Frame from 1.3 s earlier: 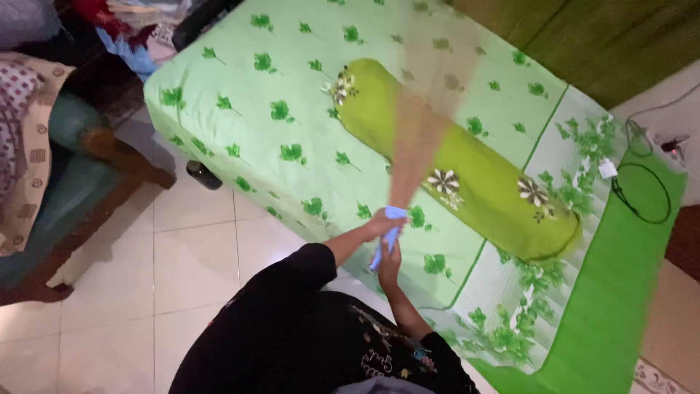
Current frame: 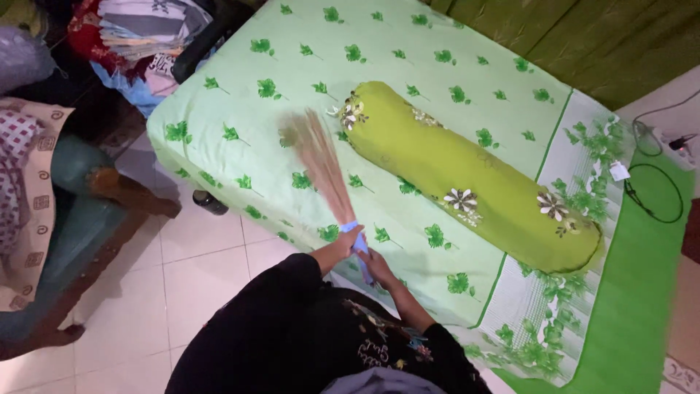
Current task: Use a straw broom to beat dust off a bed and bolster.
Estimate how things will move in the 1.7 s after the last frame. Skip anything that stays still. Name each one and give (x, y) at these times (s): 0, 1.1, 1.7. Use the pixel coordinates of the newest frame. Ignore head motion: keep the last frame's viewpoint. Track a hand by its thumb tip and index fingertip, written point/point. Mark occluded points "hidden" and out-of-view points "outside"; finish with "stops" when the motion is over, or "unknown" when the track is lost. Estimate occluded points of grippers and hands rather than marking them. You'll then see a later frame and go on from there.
straw broom with blue handle: (336, 197) (553, 303) (524, 285)
left hand: (372, 216)/(371, 225) (531, 347)/(517, 339) (533, 334)/(524, 337)
right hand: (359, 248)/(358, 252) (485, 335)/(477, 332) (506, 347)/(495, 348)

